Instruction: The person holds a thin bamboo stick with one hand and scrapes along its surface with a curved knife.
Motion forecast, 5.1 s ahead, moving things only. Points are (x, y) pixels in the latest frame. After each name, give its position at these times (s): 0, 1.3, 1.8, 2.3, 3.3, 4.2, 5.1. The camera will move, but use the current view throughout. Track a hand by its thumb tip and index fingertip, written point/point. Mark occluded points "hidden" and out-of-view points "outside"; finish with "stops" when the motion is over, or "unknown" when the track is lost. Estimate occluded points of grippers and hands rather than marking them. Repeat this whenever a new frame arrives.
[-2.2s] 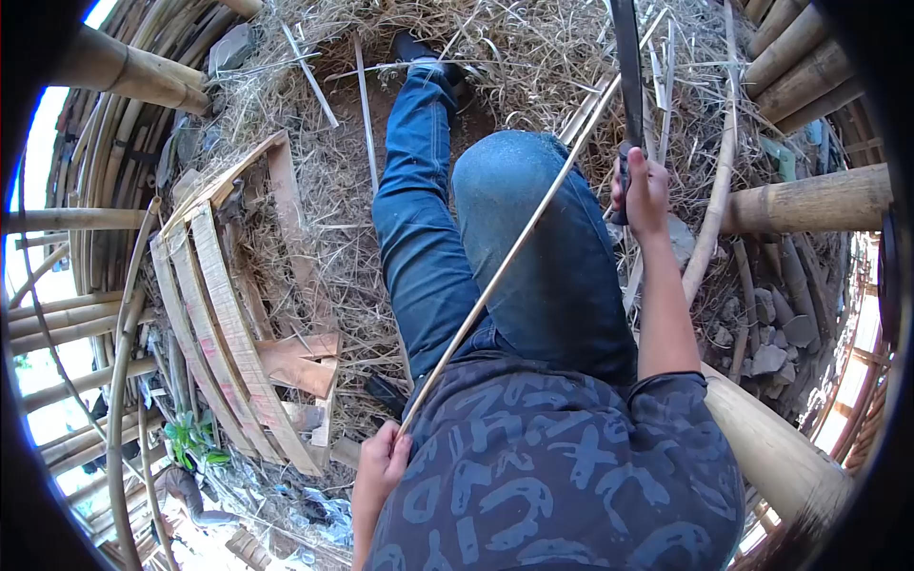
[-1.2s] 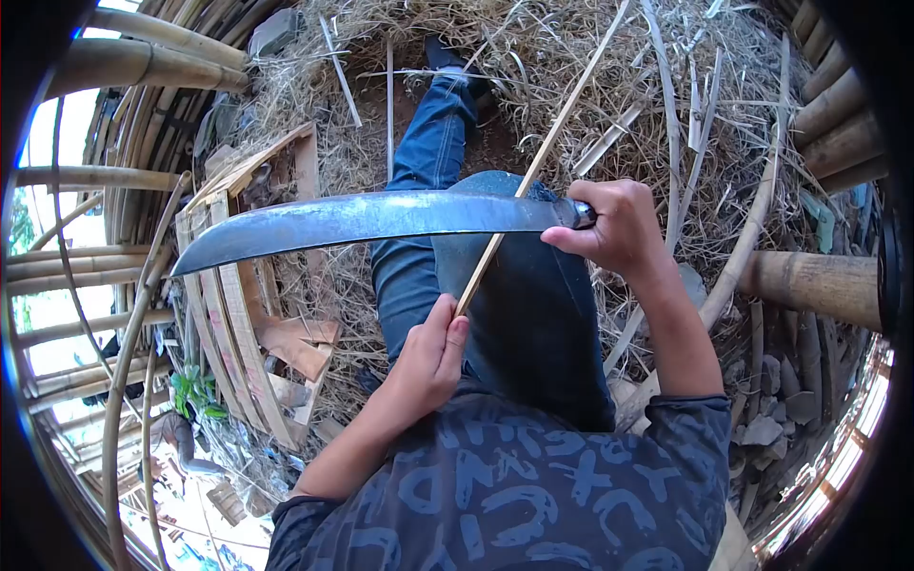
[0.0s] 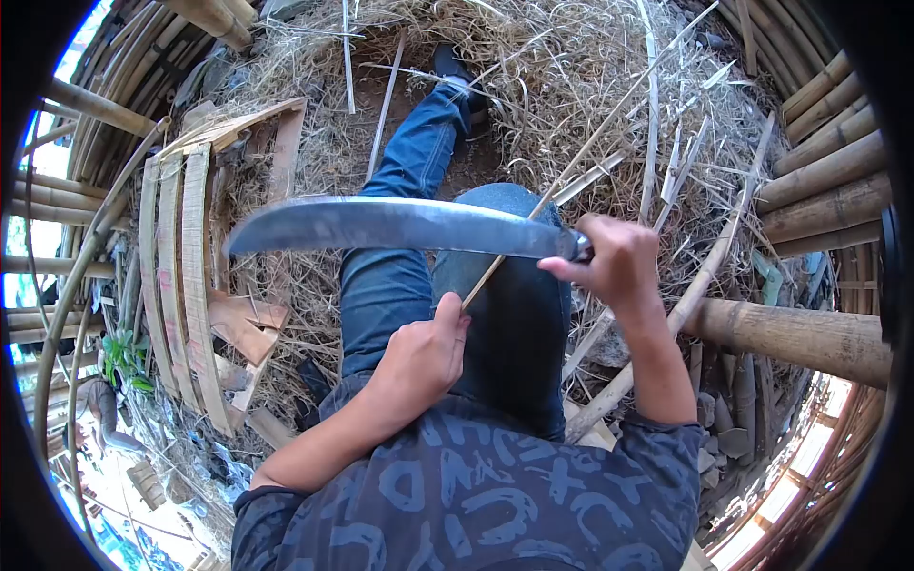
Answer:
thin bamboo stick: (571, 167) (568, 166) (573, 168) (572, 169) (540, 188) (529, 172) (525, 199)
long curved knife: (428, 226) (628, 40) (439, 220) (601, 64) (624, 85) (545, 112) (576, 119)
left hand: (465, 321)/(452, 318) (446, 338)/(438, 327) (440, 339)/(429, 333) (438, 347)/(428, 340) (426, 349)/(423, 353) (427, 333)/(417, 337) (403, 303)/(384, 315)
right hand: (536, 264)/(593, 244) (666, 141)/(676, 168) (549, 253)/(596, 229) (654, 190)/(664, 208) (650, 186)/(667, 212) (563, 244)/(579, 252) (562, 280)/(583, 284)

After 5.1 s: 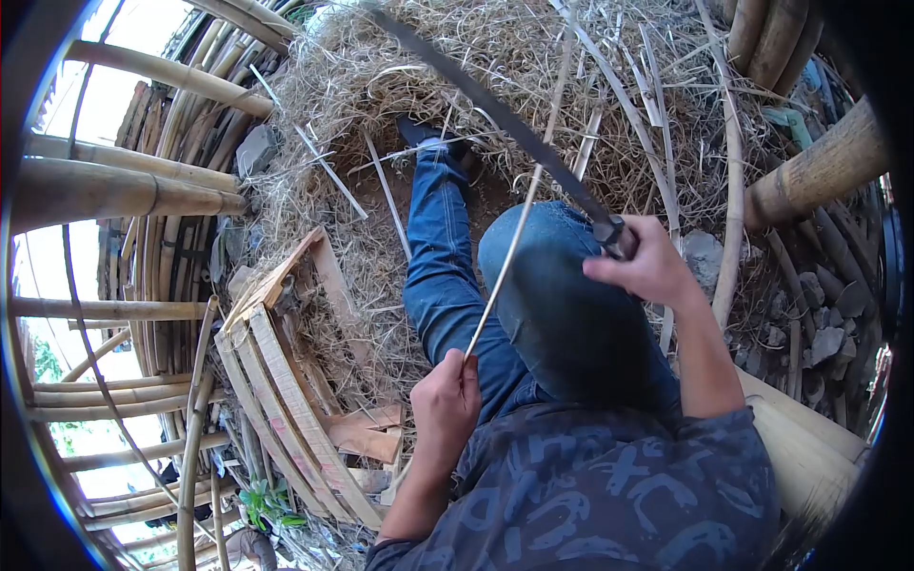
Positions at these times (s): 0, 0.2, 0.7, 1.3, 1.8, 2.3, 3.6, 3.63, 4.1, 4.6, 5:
thin bamboo stick: (523, 217) (566, 251) (546, 261) (533, 266) (525, 270) (509, 268) (508, 275) (509, 273) (517, 277) (510, 266) (518, 259)
long curved knife: (514, 126) (589, 122) (594, 146) (585, 147) (611, 150) (544, 166) (536, 155) (521, 164) (565, 138) (558, 132) (565, 119)
left hand: (471, 357)/(460, 374) (472, 375)/(461, 389) (479, 382)/(468, 395) (471, 388)/(460, 404) (447, 394)/(436, 408) (432, 393)/(421, 409) (439, 402)/(432, 417) (441, 403)/(434, 417) (458, 408)/(452, 423) (441, 402)/(438, 412) (456, 392)/(450, 406)
right hand: (589, 267)/(612, 258) (619, 245)/(628, 226) (623, 256)/(617, 236) (613, 245)/(616, 224) (637, 245)/(632, 218) (604, 264)/(593, 239) (632, 231)/(614, 207) (627, 240)/(606, 215) (636, 214)/(621, 185) (631, 216)/(617, 186) (635, 206)/(620, 183)

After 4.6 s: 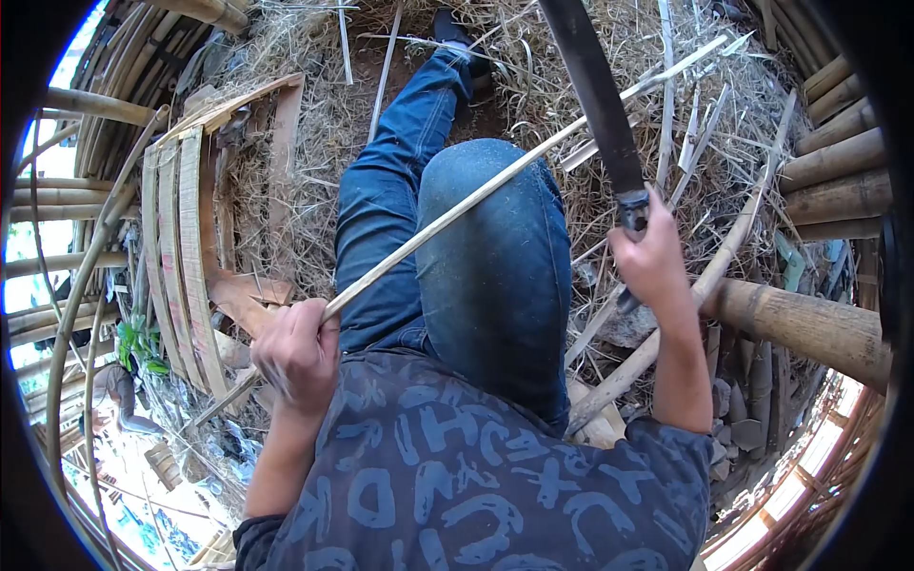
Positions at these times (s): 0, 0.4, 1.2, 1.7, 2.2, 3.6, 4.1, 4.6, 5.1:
thin bamboo stick: (473, 200) (486, 197) (461, 227) (483, 220) (500, 208) (506, 191) (521, 171) (504, 182) (519, 164)
long curved knife: (603, 104) (620, 98) (611, 68) (618, 65) (616, 55) (569, 69) (601, 45) (566, 90) (632, 49)
left hand: (326, 311)/(317, 322) (346, 307)/(334, 320) (346, 325)/(323, 332) (353, 315)/(335, 324) (376, 323)/(365, 331) (399, 327)/(391, 336) stops
right hand: (624, 228)/(626, 191) (635, 222)/(632, 191) (637, 217)/(639, 197) (626, 212)/(633, 193) (635, 204)/(635, 175) (614, 221)/(611, 180) (634, 206)/(634, 158) (616, 242)/(611, 202) (640, 218)/(640, 184)

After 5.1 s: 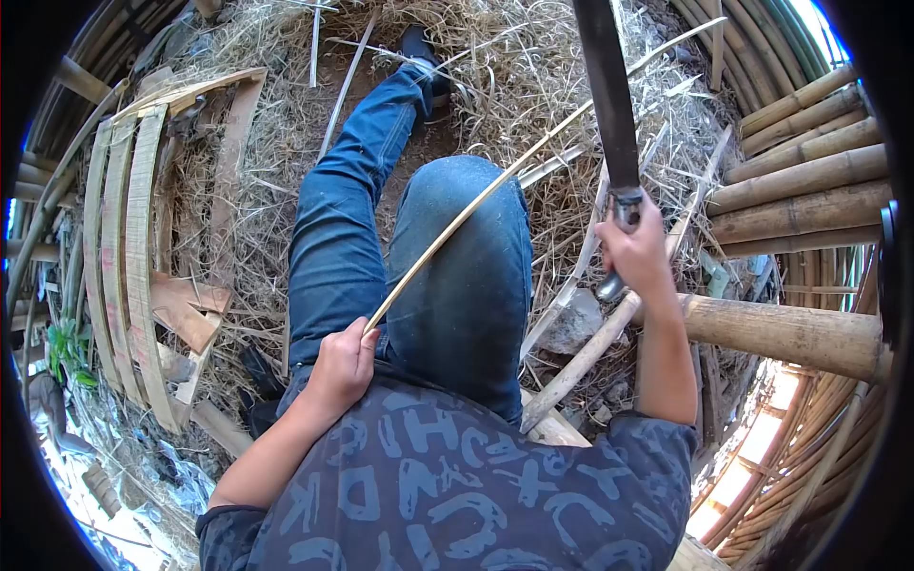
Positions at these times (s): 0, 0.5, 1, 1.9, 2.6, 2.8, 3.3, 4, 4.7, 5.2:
thin bamboo stick: (497, 183) (495, 172) (497, 180) (499, 186) (508, 174) (498, 164) (491, 163) (497, 176) (460, 197) (430, 208)
long curved knife: (611, 97) (544, 124) (562, 112) (421, 155) (416, 156) (416, 151) (381, 158) (402, 167) (415, 144) (419, 126)
left hand: (377, 329)/(369, 340) (378, 327)/(370, 338) (379, 328)/(371, 338) (371, 321)/(360, 342) (352, 298)/(336, 320) (361, 293)/(342, 307) (377, 267)/(359, 275) (387, 267)/(369, 275) (334, 313)/(320, 324) (288, 355)/(284, 364)
right hand: (600, 235)/(600, 207) (577, 266)/(570, 221) (575, 251)/(571, 216) (528, 287)/(519, 253) (524, 273)/(521, 253) (517, 271)/(519, 244) (473, 250)/(507, 212) (475, 249)/(521, 236) (485, 243)/(527, 229) (495, 238)/(530, 216)

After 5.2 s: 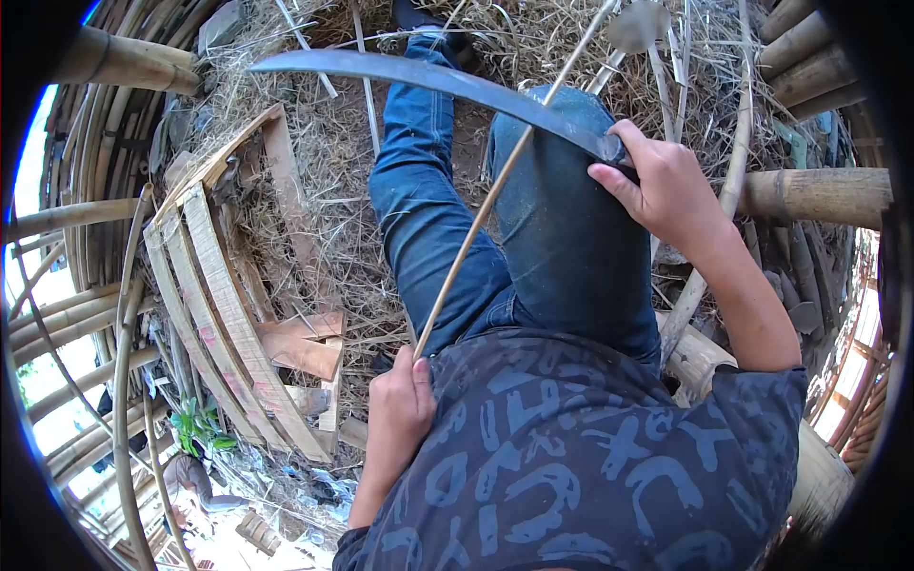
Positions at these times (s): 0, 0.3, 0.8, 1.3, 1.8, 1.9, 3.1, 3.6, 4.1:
thin bamboo stick: (511, 161) (554, 138) (516, 163) (564, 126) (545, 149) (540, 156) (538, 148) (500, 198) (569, 114)
long curved knife: (464, 86) (466, 87) (491, 71) (438, 121) (468, 95) (456, 99) (450, 91) (512, 68) (426, 124)
left hand: (423, 358)/(420, 368) (463, 293)/(451, 309) (423, 361)/(419, 372) (477, 279)/(469, 295) (471, 306)/(462, 322) (465, 324)/(456, 339) (451, 335)/(447, 346) (409, 403)/(407, 413) (456, 328)/(445, 339)
right hand: (592, 171)/(616, 136) (597, 170)/(623, 133) (603, 156)/(626, 124) (583, 186)/(610, 147) (584, 174)/(608, 133) (581, 176)/(605, 132) (585, 173)/(608, 134) (605, 150)/(625, 120) (573, 198)/(596, 153)

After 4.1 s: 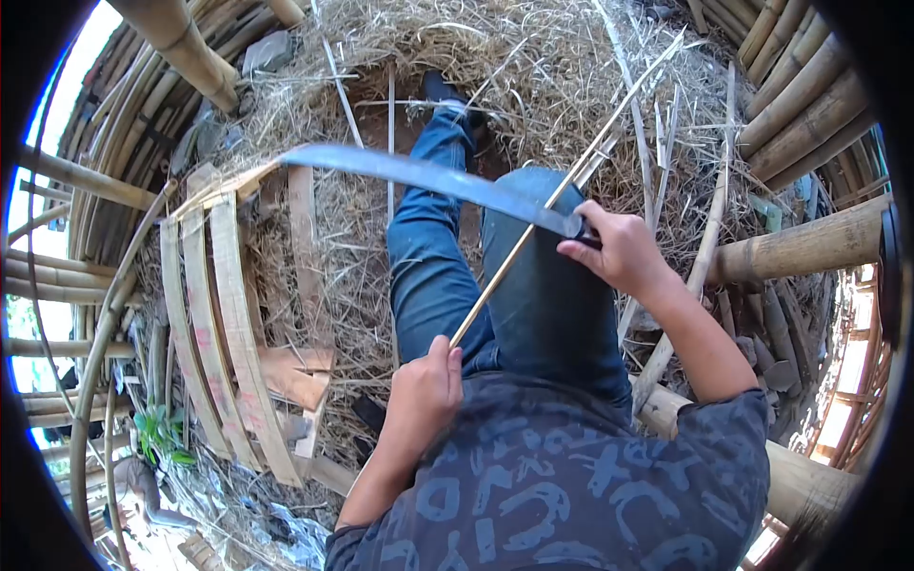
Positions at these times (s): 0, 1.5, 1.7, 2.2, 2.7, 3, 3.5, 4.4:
thin bamboo stick: (563, 187) (585, 168) (573, 187) (585, 171) (572, 178) (582, 179) (512, 169) (579, 202)
long curved knife: (457, 183) (497, 170) (612, 98) (485, 177) (522, 139) (635, 80) (516, 132) (479, 178)
left hand: (457, 349)/(446, 360) (516, 302)/(504, 316) (503, 325)/(493, 338) (502, 321)/(495, 338) (512, 338)/(505, 356) (510, 348)/(502, 373) (480, 338)/(478, 358) (501, 360)/(492, 368)
right hand: (560, 249)/(580, 218) (593, 213)/(623, 202) (653, 159)/(667, 179) (583, 215)/(608, 219) (608, 188)/(632, 187) (663, 155)/(668, 181) (597, 202)/(617, 210) (581, 233)/(607, 222)

